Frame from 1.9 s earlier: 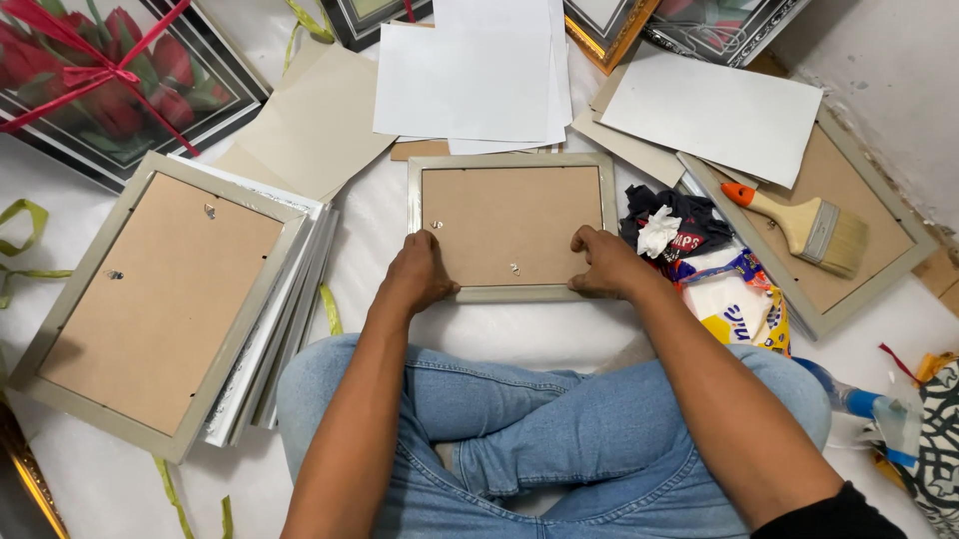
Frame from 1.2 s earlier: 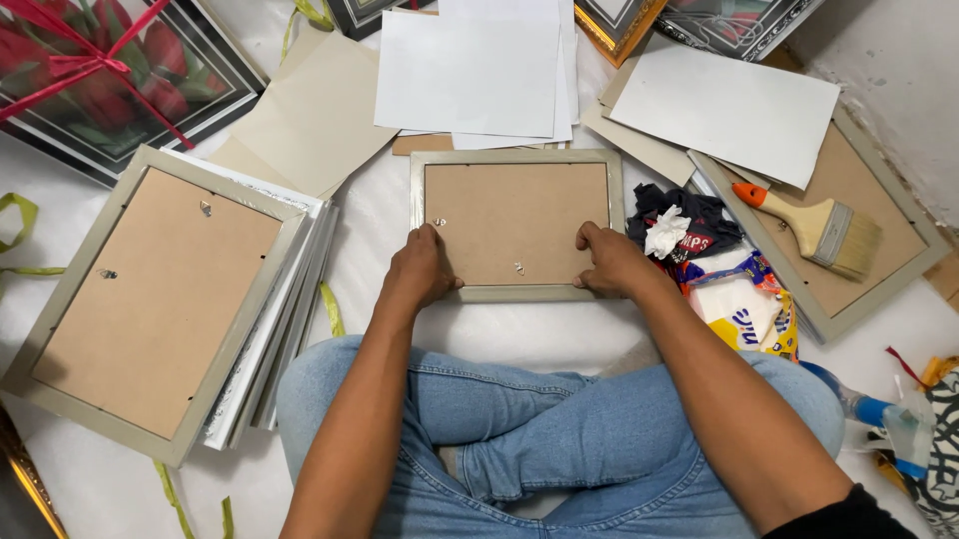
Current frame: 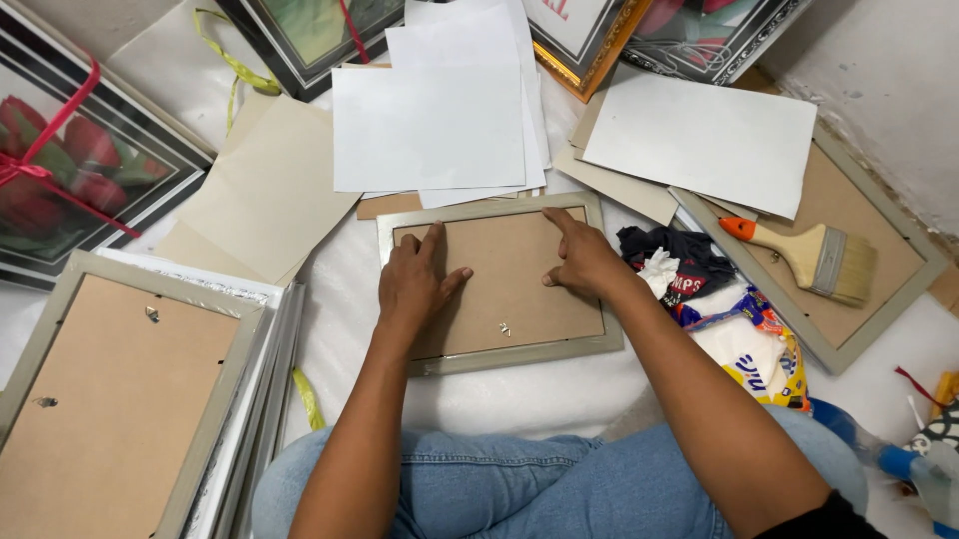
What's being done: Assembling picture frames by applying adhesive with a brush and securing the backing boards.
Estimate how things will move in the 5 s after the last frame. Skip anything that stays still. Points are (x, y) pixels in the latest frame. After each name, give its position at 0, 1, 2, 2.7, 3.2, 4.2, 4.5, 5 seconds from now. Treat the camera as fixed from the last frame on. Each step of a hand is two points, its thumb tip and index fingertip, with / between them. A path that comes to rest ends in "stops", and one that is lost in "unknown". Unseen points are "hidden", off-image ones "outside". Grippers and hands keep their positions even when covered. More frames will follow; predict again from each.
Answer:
paintbrush with orange-tipped handle: (803, 255) (828, 256) (562, 311) (555, 328) (584, 308) (465, 349) (434, 253) (561, 223)
left hand: (467, 268)/(436, 227) (400, 300)/(368, 279) (427, 320)/(396, 318) (425, 325)/(388, 317) (420, 324)/(384, 315) (404, 321)/(386, 309) (405, 325)/(384, 311) (412, 319)/(380, 307)
right hand: (549, 287)/(549, 216) (775, 247)/(777, 233) (574, 325)/(558, 304) (565, 341)/(554, 320) (585, 318)/(583, 318) (466, 360)/(457, 343) (422, 254)/(421, 238) (557, 225)/(554, 210)

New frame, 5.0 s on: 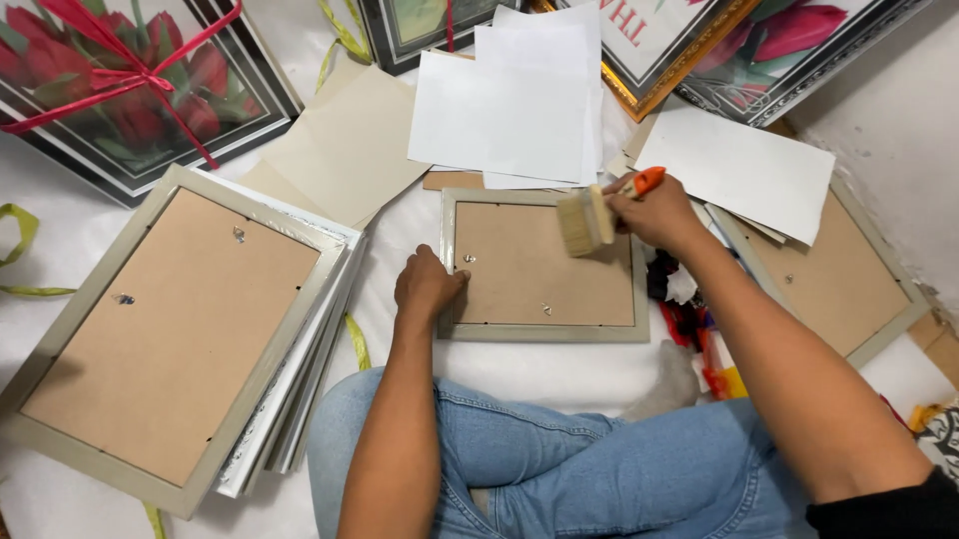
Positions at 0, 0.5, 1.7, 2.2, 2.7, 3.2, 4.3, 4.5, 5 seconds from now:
paintbrush with orange-tipped handle: (605, 211) (653, 214) (652, 324) (656, 337) (457, 322) (478, 248) (651, 191) (532, 208) (673, 235)
left hand: (461, 276)/(429, 263) (464, 273)/(432, 262) (463, 275)/(431, 263) (461, 262)/(430, 258) (433, 219)/(417, 238) (433, 215)/(421, 231) (440, 229)/(427, 240) (440, 231)/(427, 242) (446, 239)/(434, 244)
right hand: (610, 205)/(606, 195) (657, 199)/(670, 214) (660, 337)/(661, 318) (653, 345)/(650, 328) (446, 333)/(451, 313) (477, 235)/(490, 247) (662, 168)/(675, 194) (547, 185)/(549, 207) (685, 214)/(697, 241)

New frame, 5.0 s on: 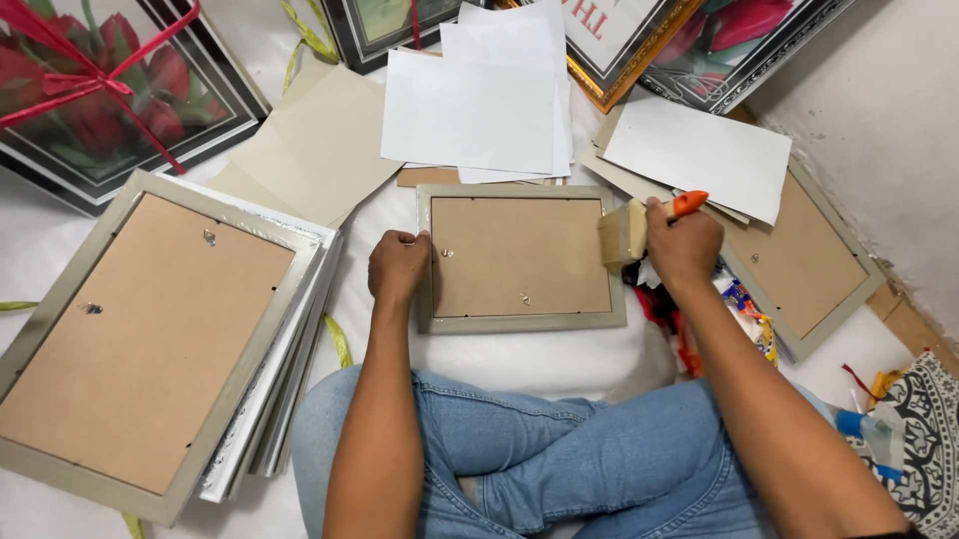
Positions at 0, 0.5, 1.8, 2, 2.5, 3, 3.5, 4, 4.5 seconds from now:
paintbrush with orange-tipped handle: (641, 226) (583, 295) (623, 310) (602, 331) (428, 175) (400, 266) (476, 146) (771, 231) (742, 292)
right hand: (652, 205)/(664, 230) (547, 258)/(556, 277) (621, 311)/(617, 293) (619, 325)/(619, 311) (529, 188)/(529, 172) (455, 293)/(466, 293) (501, 176)/(501, 195) (698, 206)/(704, 225) (698, 253)/(757, 244)

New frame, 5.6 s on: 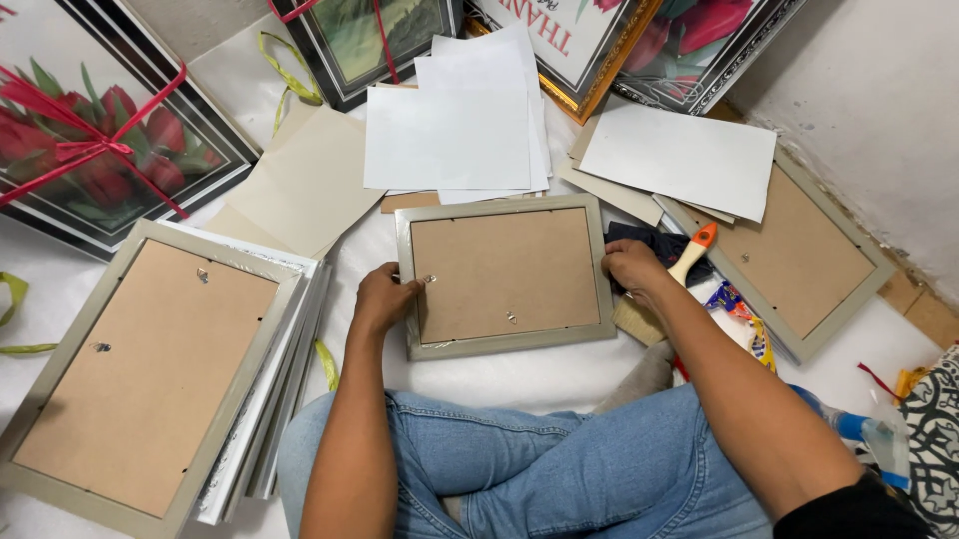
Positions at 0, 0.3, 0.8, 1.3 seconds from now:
grey-beige picture frame with brown backing: (505, 275) (501, 272) (542, 241) (559, 243)
left hand: (419, 285)/(404, 275) (411, 277)/(400, 268) (391, 244)/(416, 223) (429, 263)/(429, 236)
right hand: (600, 265)/(603, 251) (595, 266)/(602, 251) (660, 211)/(650, 179) (697, 190)/(662, 179)

